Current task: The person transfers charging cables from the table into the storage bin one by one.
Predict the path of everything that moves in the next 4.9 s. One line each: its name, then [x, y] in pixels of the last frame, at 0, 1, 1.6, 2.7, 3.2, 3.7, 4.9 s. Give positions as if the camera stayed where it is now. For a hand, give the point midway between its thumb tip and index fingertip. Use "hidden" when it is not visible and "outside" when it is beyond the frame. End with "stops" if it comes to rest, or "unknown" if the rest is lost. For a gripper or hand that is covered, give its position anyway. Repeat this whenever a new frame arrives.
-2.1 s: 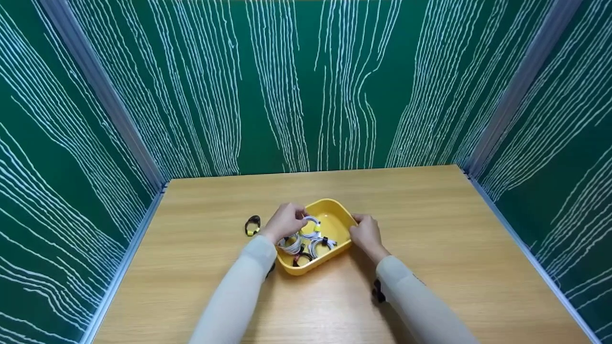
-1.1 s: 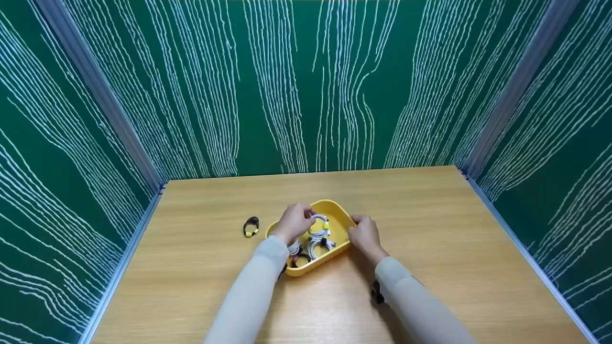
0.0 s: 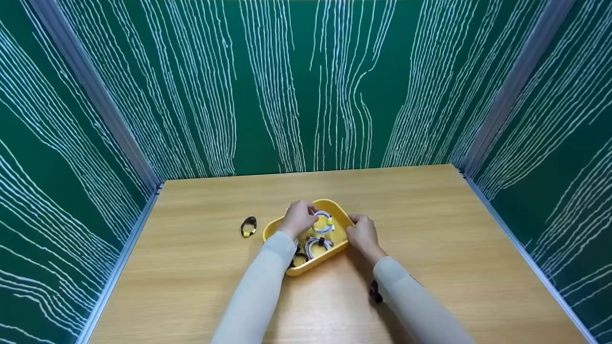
coiled white cable with yellow tie: [322, 222] [327, 225] [329, 227] [333, 234] stops
left hand: [331, 214] [335, 218] [336, 220] [339, 225] [336, 223] [334, 222] [326, 220]

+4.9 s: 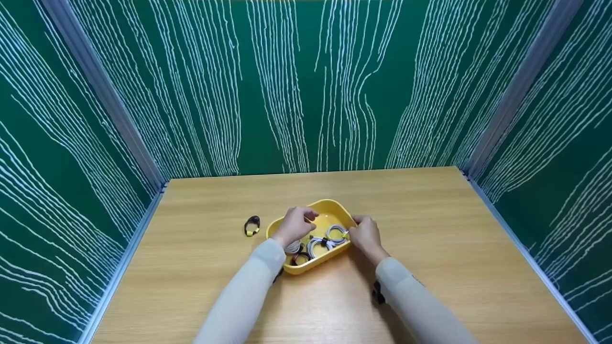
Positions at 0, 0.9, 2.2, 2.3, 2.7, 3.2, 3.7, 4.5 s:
left hand: [329, 220] [322, 221] [310, 220] [309, 220] [305, 217] [297, 216] [288, 217] [276, 222]

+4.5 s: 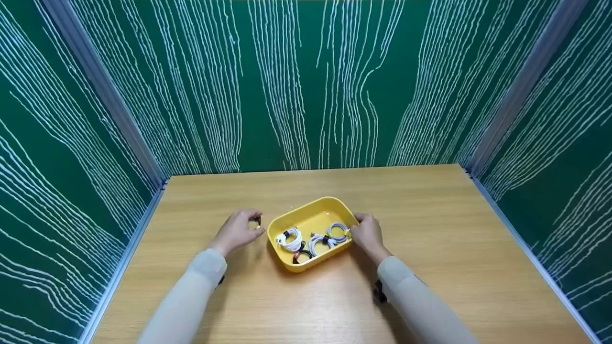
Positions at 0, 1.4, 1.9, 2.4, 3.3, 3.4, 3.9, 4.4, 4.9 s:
coiled black cable with yellow tie: [254, 224] [254, 224] [254, 224] [255, 224] [254, 220] [255, 218] [254, 213] [254, 209] [257, 204]
left hand: [277, 220] [271, 227] [270, 229] [271, 231] [267, 227] [267, 225] [267, 219] [267, 215] [272, 210]

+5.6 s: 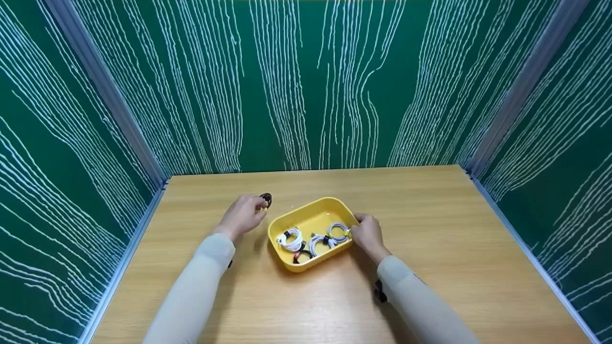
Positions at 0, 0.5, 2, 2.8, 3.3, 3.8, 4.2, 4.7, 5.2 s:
coiled black cable with yellow tie: [265, 201] [273, 203] [293, 207] [306, 212] [313, 218] [317, 222] stops
left hand: [279, 208] [288, 210] [305, 215] [315, 218] [322, 224] [324, 228] [326, 227] [324, 227] [322, 230]

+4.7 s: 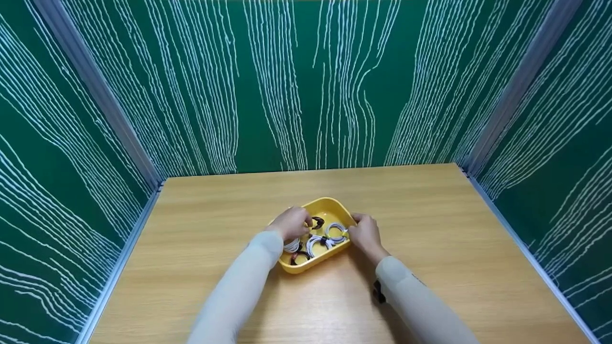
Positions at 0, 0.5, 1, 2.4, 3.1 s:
left hand: [322, 227] [320, 231] [315, 230] [323, 222] [314, 214]

